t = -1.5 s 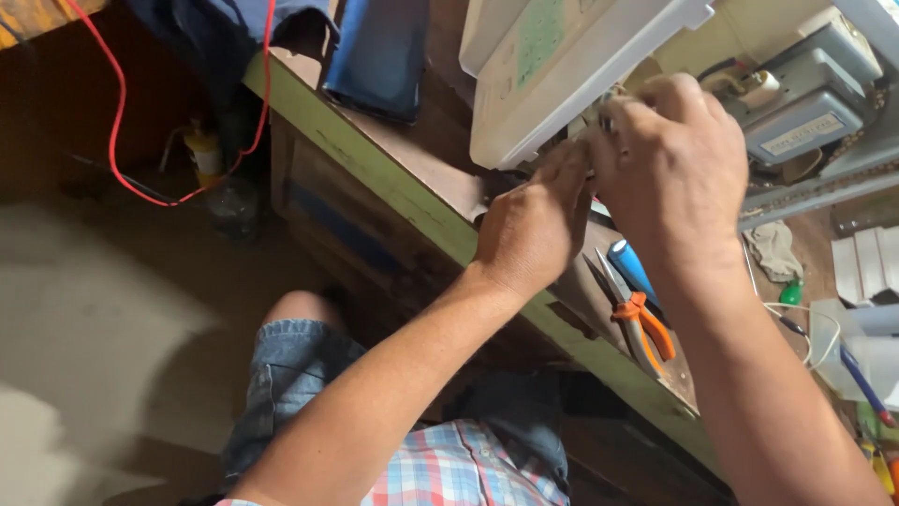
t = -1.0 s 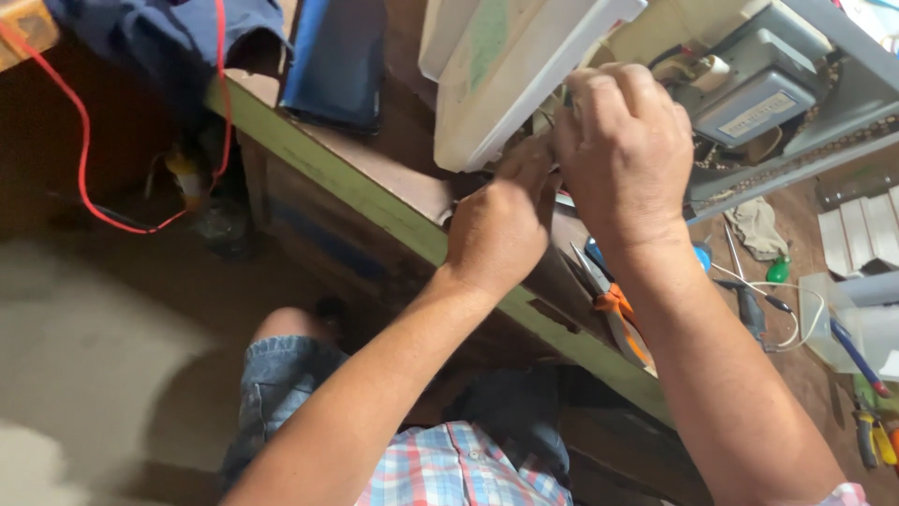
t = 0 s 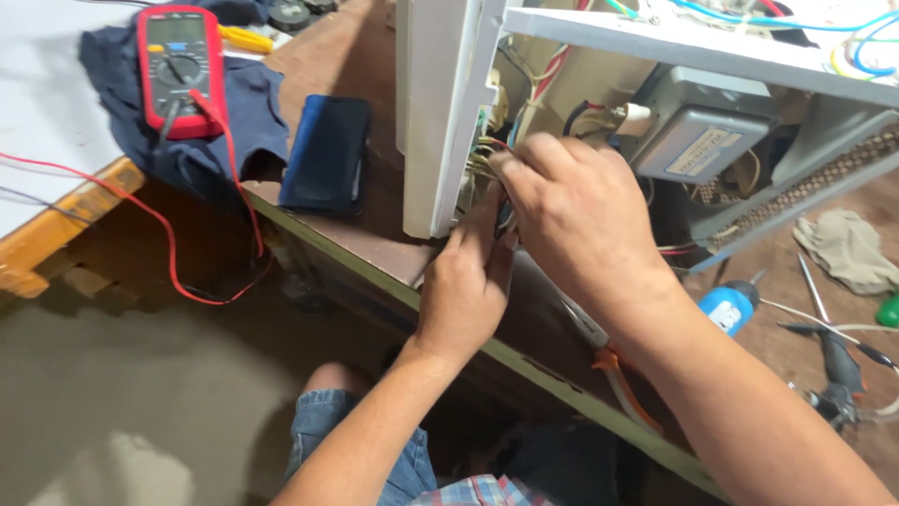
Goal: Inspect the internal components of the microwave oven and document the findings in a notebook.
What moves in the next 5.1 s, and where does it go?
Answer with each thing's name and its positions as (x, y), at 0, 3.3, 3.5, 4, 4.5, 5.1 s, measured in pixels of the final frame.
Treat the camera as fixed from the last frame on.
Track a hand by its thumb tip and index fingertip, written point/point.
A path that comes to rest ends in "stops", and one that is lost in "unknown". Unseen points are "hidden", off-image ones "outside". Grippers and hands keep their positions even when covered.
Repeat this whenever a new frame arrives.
right hand: (516, 163)/(506, 165) outside/(422, 467) (428, 482)/(424, 461) (423, 472)/(417, 444) (411, 462)/(396, 391) (522, 231)/(524, 201)

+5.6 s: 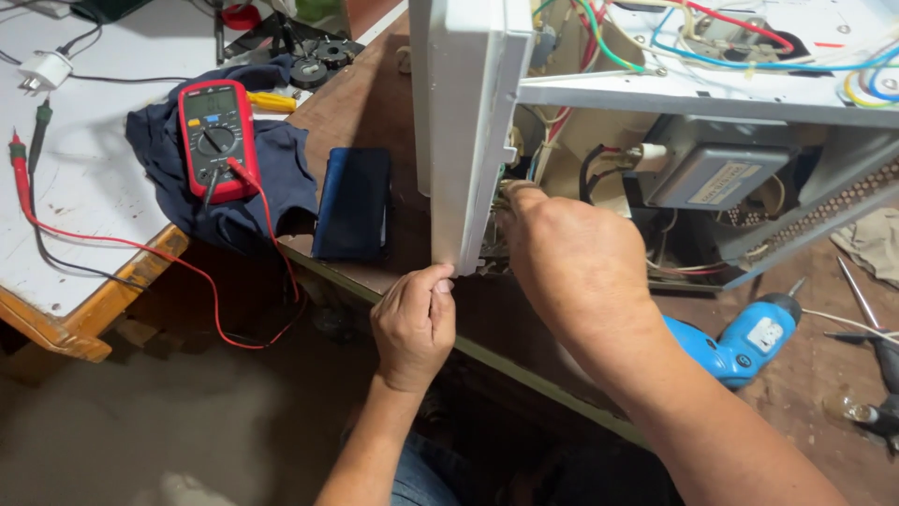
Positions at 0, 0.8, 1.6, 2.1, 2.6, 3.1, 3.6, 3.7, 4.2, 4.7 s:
left hand: (436, 280)/(447, 271) (496, 291)/(497, 252) (493, 274)/(493, 216) (512, 268)/(499, 214) (540, 260)/(490, 210) (528, 331)/(526, 293) (534, 356)/(523, 306) (540, 365)/(525, 309) (543, 384)/(533, 324) (546, 384)/(536, 329)
right hand: (518, 216)/(528, 228) (538, 289)/(519, 213) (553, 299)/(504, 250) (547, 297)/(505, 258) (550, 302)/(524, 286) (549, 312)/(501, 274) (546, 311)/(502, 275) (547, 312)/(503, 274) (544, 339)/(508, 299) (625, 417)/(591, 365)

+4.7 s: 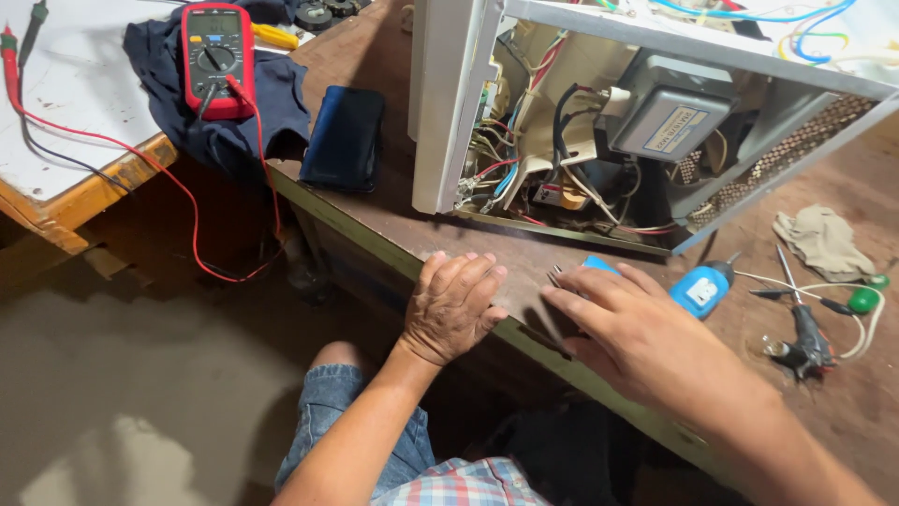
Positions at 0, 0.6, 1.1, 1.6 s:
left hand: (505, 316)/(503, 270) (474, 320)/(492, 291) (318, 473)/(293, 455) outside
right hand: (571, 347)/(547, 297) (648, 337)/(641, 293) (659, 306)/(668, 281) (673, 309)/(676, 287)

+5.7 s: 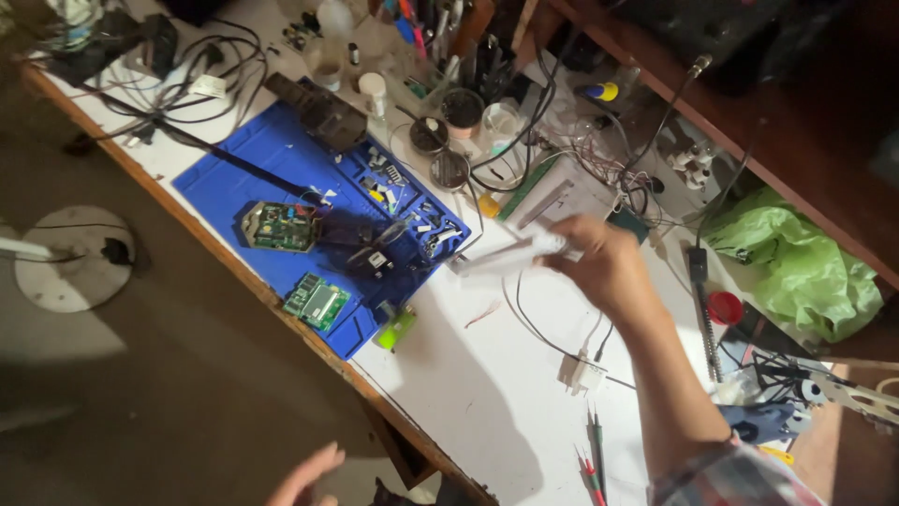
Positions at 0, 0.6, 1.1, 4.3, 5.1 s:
small white spiral notebook: (511, 254) outside outside outside outside
orange ballpoint pen: hidden hidden hidden (245, 228) outside
right hand: (538, 265)/(543, 240) outside outside (321, 211)/(321, 205) outside

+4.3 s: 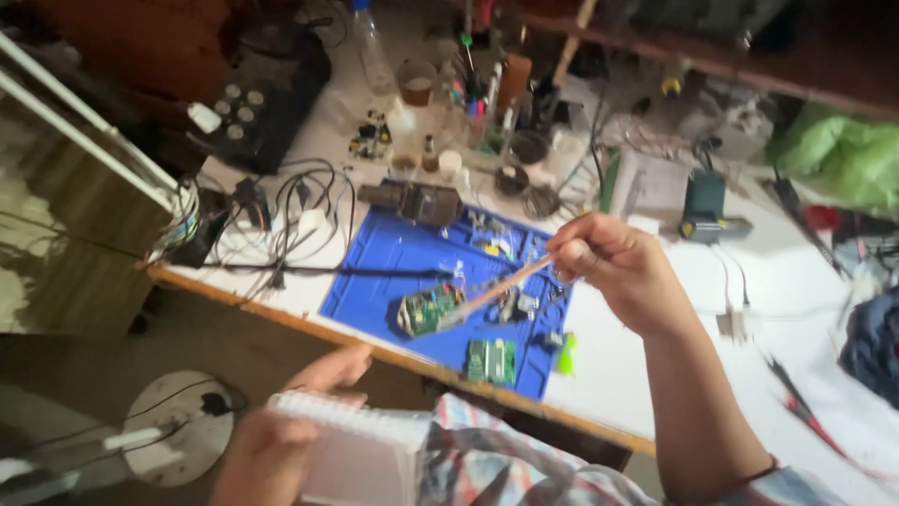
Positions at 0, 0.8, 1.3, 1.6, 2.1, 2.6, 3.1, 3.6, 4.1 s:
small white spiral notebook: (358, 450) outside outside outside outside outside outside outside outside
orange ballpoint pen: (494, 291) outside outside outside outside outside outside outside outside
left hand: (365, 432)/(385, 353) outside outside outside outside outside outside outside outside
right hand: (562, 249)/(550, 245) outside outside outside outside outside outside outside outside

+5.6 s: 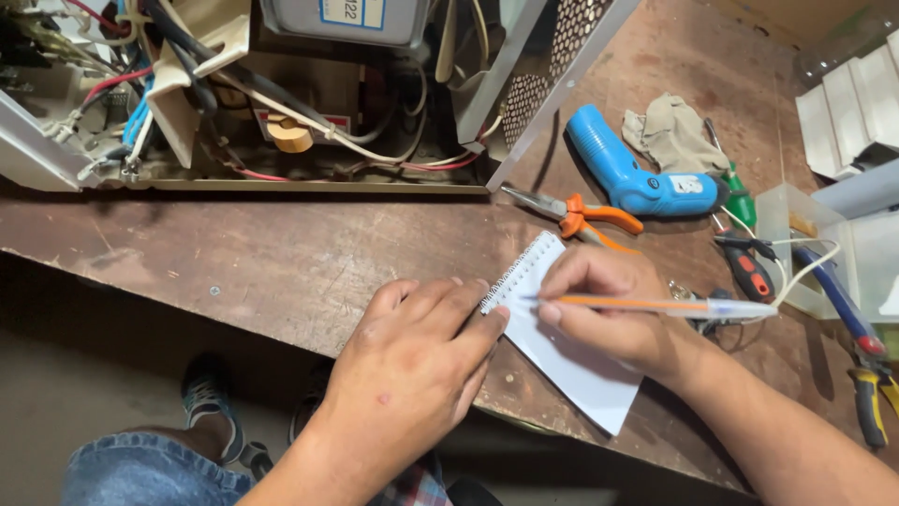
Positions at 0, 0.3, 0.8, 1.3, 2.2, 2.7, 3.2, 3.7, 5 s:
orange ballpoint pen: (646, 305) (641, 326) (634, 324) (636, 317) (645, 312) (644, 309) (651, 300) stops
right hand: (544, 309)/(544, 300) (536, 327)/(533, 326) (530, 324)/(527, 323) (532, 317)/(529, 318) (537, 313)/(536, 314) (538, 312)/(538, 314) (545, 304)/(545, 308) stops

